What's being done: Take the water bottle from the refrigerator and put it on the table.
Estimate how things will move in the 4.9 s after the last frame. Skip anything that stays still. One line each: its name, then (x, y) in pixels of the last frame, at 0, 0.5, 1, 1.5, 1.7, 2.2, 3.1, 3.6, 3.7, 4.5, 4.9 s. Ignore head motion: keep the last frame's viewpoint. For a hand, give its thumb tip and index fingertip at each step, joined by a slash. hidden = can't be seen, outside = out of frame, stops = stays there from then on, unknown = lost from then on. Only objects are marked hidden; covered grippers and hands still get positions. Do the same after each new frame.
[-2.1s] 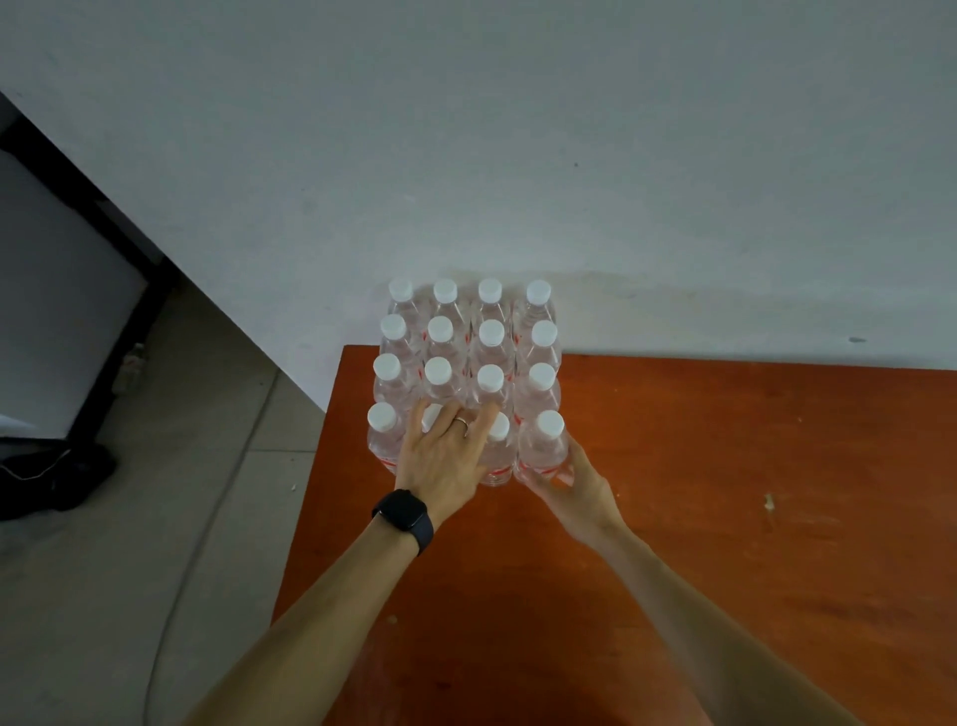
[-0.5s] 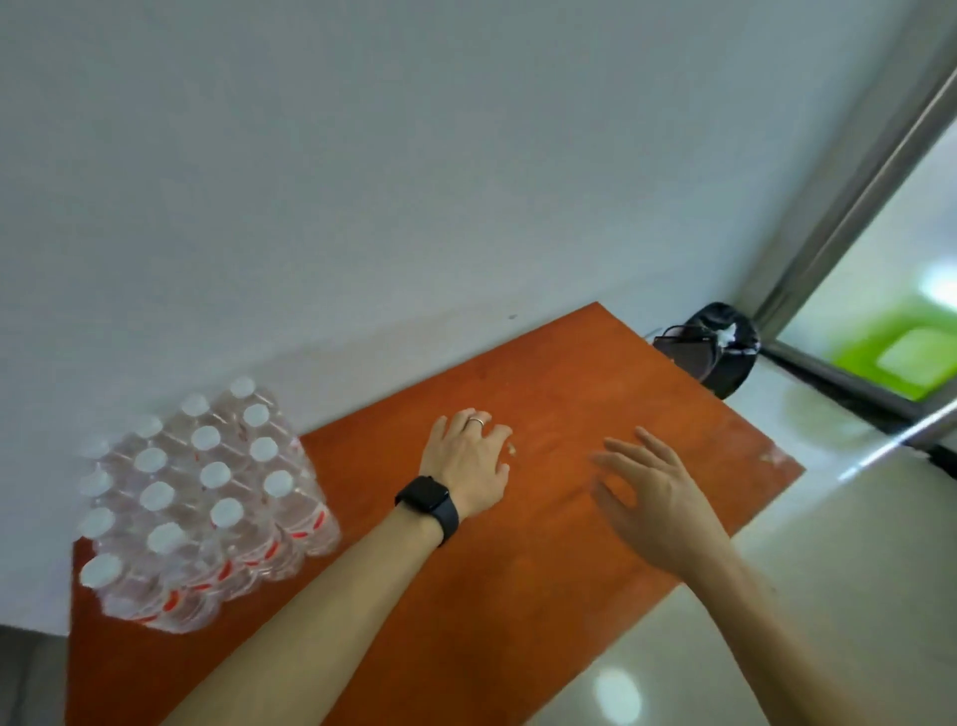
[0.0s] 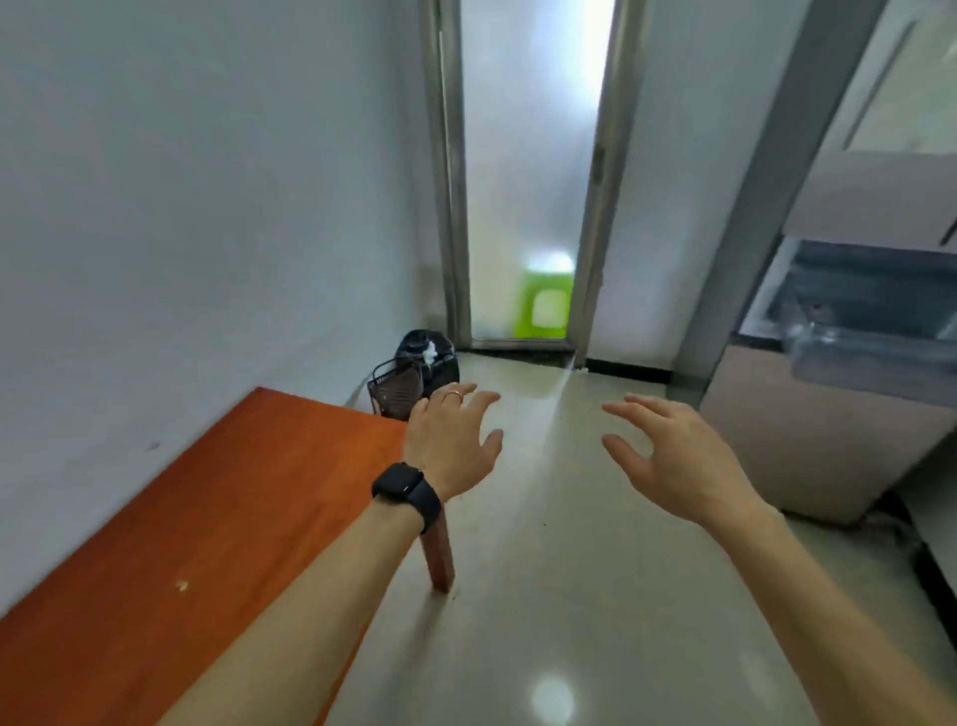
clear water bottle with white cap and red label: hidden (798, 313) (798, 313) (798, 313) (798, 313) (798, 310) (845, 299) (861, 299) (857, 300) (851, 305) (861, 289)
clear water bottle with white cap and red label: hidden (822, 319) (822, 319) (822, 319) (822, 319) (822, 319) (894, 316) (890, 307) (889, 306) (868, 323) (914, 307)
left hand: (499, 426)/(496, 389) (781, 372)/(785, 344) (842, 313)/(848, 294) (862, 310)/(856, 300) (859, 312)/(848, 306) (816, 320)/(791, 329) (839, 286)/(818, 288) (876, 298)/(855, 288) (876, 310)/(855, 293) (863, 314)/(853, 301) (879, 296)/(863, 277)
right hand: (606, 432)/(603, 398) (922, 412)/(916, 389) (951, 327)/(946, 317) (927, 314)/(921, 308) (904, 315)/(893, 313) (839, 337)/(835, 342) (917, 312)/(929, 315) (897, 300)/(899, 290) (893, 299)/(897, 288) (873, 327)/(874, 320) (905, 305)/(911, 288)

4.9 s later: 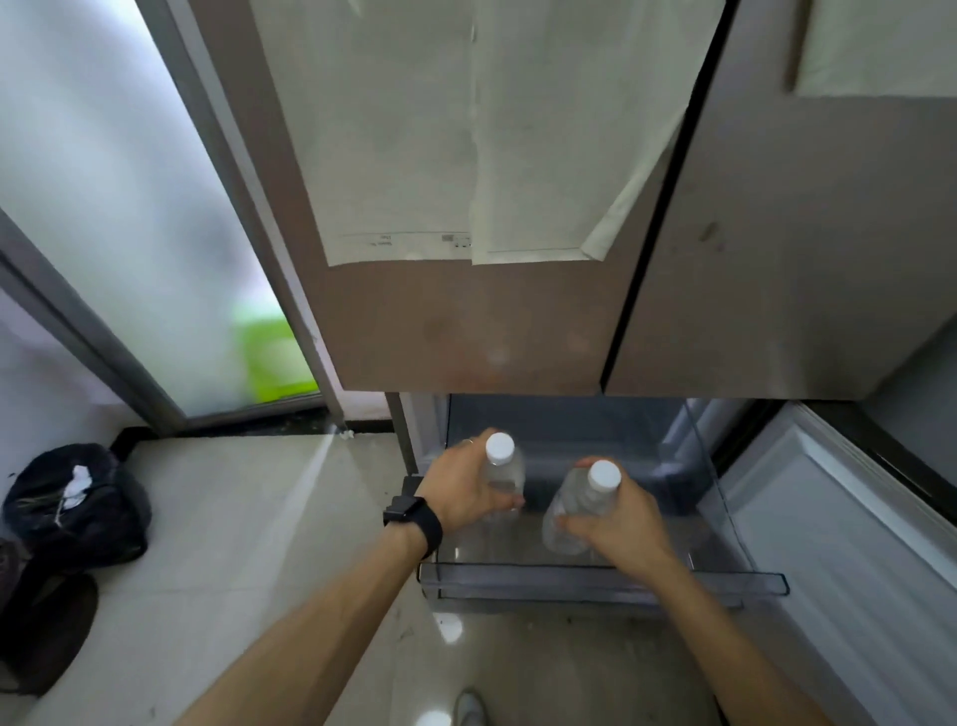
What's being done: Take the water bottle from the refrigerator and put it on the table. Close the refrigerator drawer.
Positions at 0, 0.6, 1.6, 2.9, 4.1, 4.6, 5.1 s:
clear water bottle with white cap and red label: (502, 476) (201, 713) hidden hidden hidden hidden hidden
clear water bottle with white cap and red label: (580, 507) (385, 687) hidden hidden hidden hidden hidden
left hand: (524, 498)/(508, 446) outside unknown
right hand: (557, 526)/(571, 477) outside/(332, 676) unknown

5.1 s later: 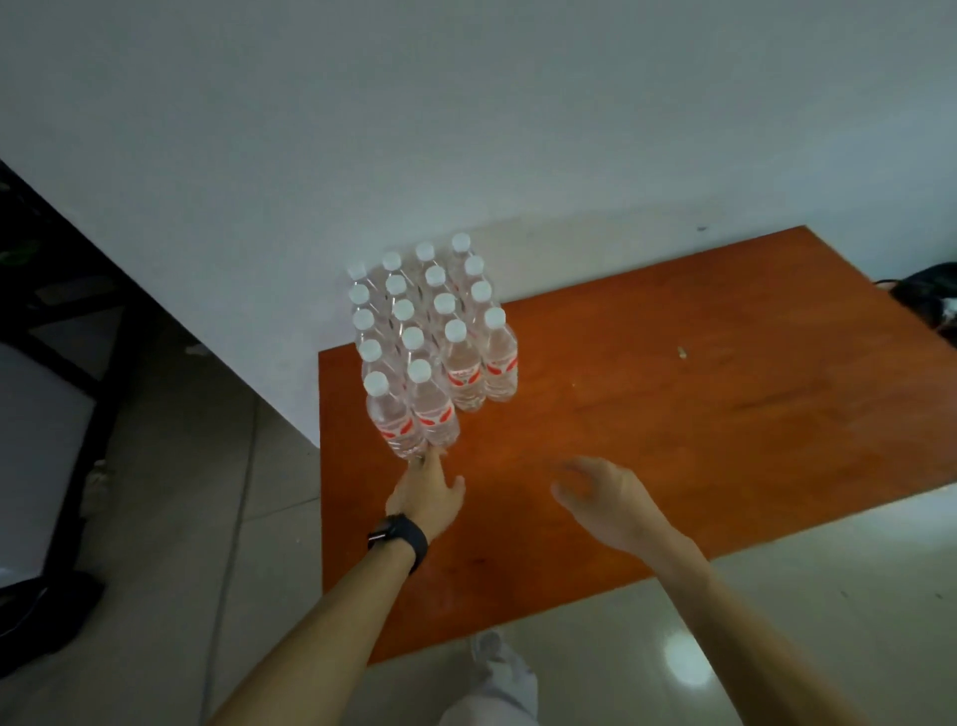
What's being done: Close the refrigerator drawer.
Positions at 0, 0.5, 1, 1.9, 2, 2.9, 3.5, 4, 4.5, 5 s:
left hand: (463, 474)/(445, 449) outside unknown
right hand: (552, 481)/(551, 459) outside unknown

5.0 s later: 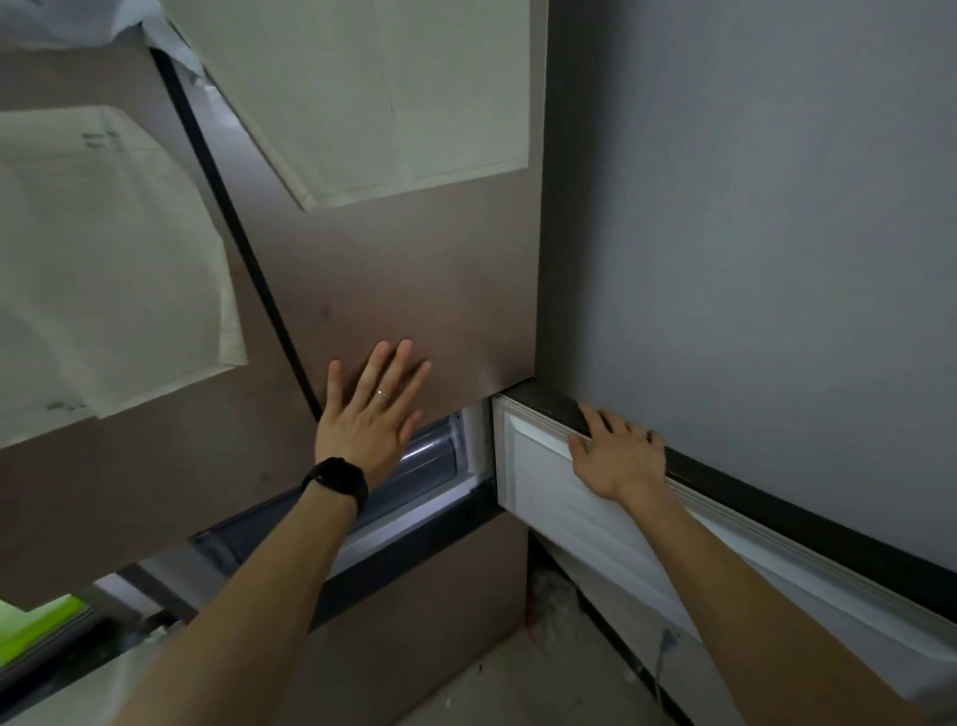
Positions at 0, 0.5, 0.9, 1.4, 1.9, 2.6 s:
refrigerator compartment door with white lining: (718, 561) (629, 645) (475, 641) (386, 580) (394, 554) (395, 516)
left hand: (415, 408)/(418, 357) (322, 467)/(326, 407) (184, 499)/(196, 436) (208, 491)/(208, 435) (215, 490)/(211, 434) (215, 486)/(216, 433)
right hand: (574, 435)/(587, 401) (532, 477)/(553, 439) (417, 525)/(491, 478) (339, 555)/(413, 537) (305, 527)/(384, 512) (288, 502)/(368, 493)

